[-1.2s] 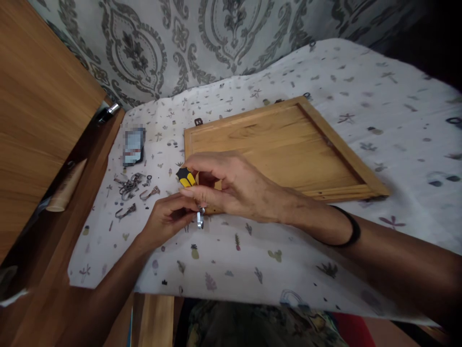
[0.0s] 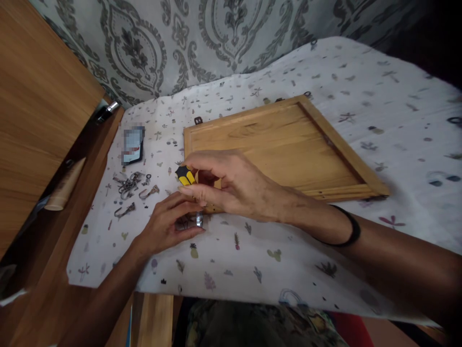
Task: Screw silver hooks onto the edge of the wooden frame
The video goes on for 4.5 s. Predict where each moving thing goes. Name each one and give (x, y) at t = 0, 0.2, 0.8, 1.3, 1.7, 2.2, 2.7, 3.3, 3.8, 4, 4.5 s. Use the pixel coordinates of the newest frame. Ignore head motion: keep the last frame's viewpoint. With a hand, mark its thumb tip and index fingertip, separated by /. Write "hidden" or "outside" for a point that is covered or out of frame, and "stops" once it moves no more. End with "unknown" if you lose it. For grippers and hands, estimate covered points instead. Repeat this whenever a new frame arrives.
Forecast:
yellow and black screwdriver: (188, 180) (189, 180) (188, 181) (187, 182) (186, 181) (186, 180) (184, 183) (186, 181) (192, 173) (202, 180) (215, 182)
left hand: (205, 229)/(204, 210) (205, 228)/(204, 211) (204, 226)/(201, 213) (204, 229)/(201, 212) (203, 230)/(203, 212) (202, 231)/(203, 213) (202, 230)/(203, 211) (203, 230)/(194, 210) (204, 231)/(193, 215) stops
right hand: (175, 189)/(202, 191) (176, 187)/(201, 190) (175, 188)/(199, 191) (172, 192)/(198, 190) (173, 190)/(194, 190) (169, 191)/(187, 193) (170, 193)/(191, 195) (170, 193)/(186, 194) (173, 182)/(199, 183) (186, 186)/(206, 186) (207, 181)/(215, 183)

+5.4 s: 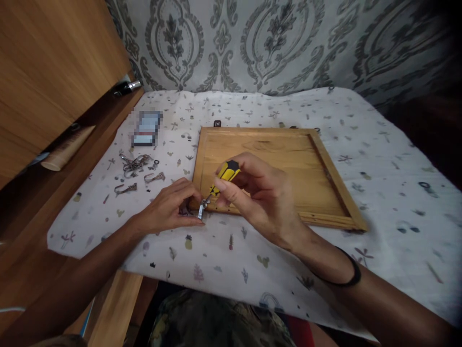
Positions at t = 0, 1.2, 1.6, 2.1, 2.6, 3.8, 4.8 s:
yellow and black screwdriver: (224, 179) (207, 176) (208, 172) (209, 174) (214, 174) stops
right hand: (206, 185)/(224, 185) (199, 162)/(191, 158) (202, 165)/(194, 150) (202, 169)/(196, 154) (202, 167)/(202, 152) (209, 164)/(195, 157) (207, 163)/(193, 155)

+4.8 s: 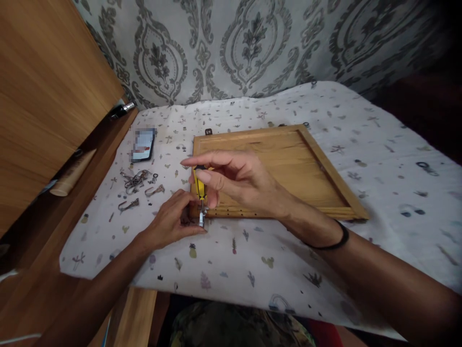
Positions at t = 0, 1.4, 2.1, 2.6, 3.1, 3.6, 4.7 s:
right hand: (192, 177)/(181, 170) (189, 187)/(196, 176) (193, 183)/(182, 180) (193, 187)/(184, 183) (191, 197)/(186, 187) (184, 204)/(192, 193) (186, 179)/(211, 173)

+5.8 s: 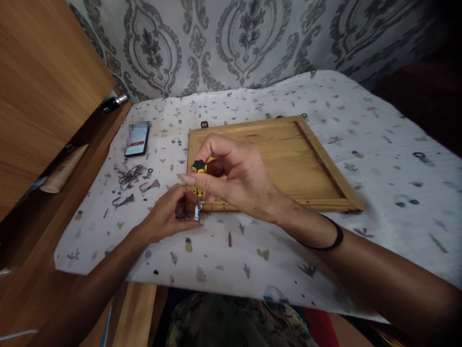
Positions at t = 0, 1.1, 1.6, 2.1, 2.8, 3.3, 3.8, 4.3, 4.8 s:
yellow and black screwdriver: (199, 179) (201, 178) (195, 183) (192, 185) (194, 180) (191, 171) (191, 178) (191, 184) (195, 179)
right hand: (175, 175)/(204, 173) (176, 176)/(204, 173) (182, 178)/(184, 181) (187, 180)/(173, 179) (183, 187)/(178, 184) (166, 178)/(166, 184) (155, 126)/(162, 172) (181, 186)/(178, 196) (180, 189)/(185, 190)

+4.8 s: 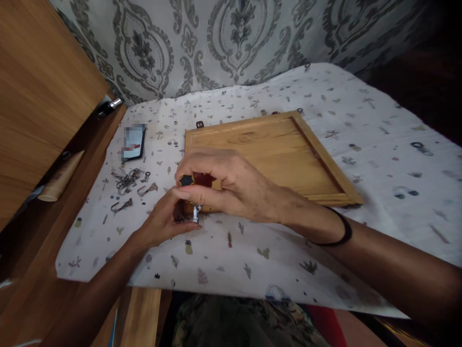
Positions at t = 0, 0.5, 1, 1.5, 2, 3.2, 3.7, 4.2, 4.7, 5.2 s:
yellow and black screwdriver: (188, 184) (183, 186) (186, 187) (188, 187) (184, 188) (188, 185) (191, 180) (193, 174) (191, 180) (189, 178)
right hand: (172, 195)/(179, 195) (171, 200)/(176, 196) (180, 198)/(169, 195) (172, 199)/(182, 196) (170, 196)/(176, 198) (180, 192)/(177, 189) (183, 179)/(185, 179) (186, 173)/(196, 176) (180, 190)/(183, 183) (182, 179)/(175, 171)

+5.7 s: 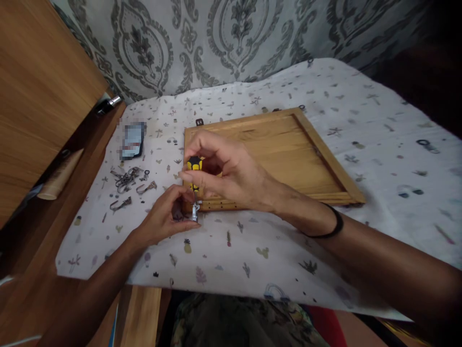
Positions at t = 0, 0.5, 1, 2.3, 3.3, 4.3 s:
right hand: (175, 177)/(182, 169) (172, 181)/(198, 177) (172, 184)/(189, 175) (174, 183)/(175, 176) (172, 171)/(185, 174) (178, 172)/(186, 176)

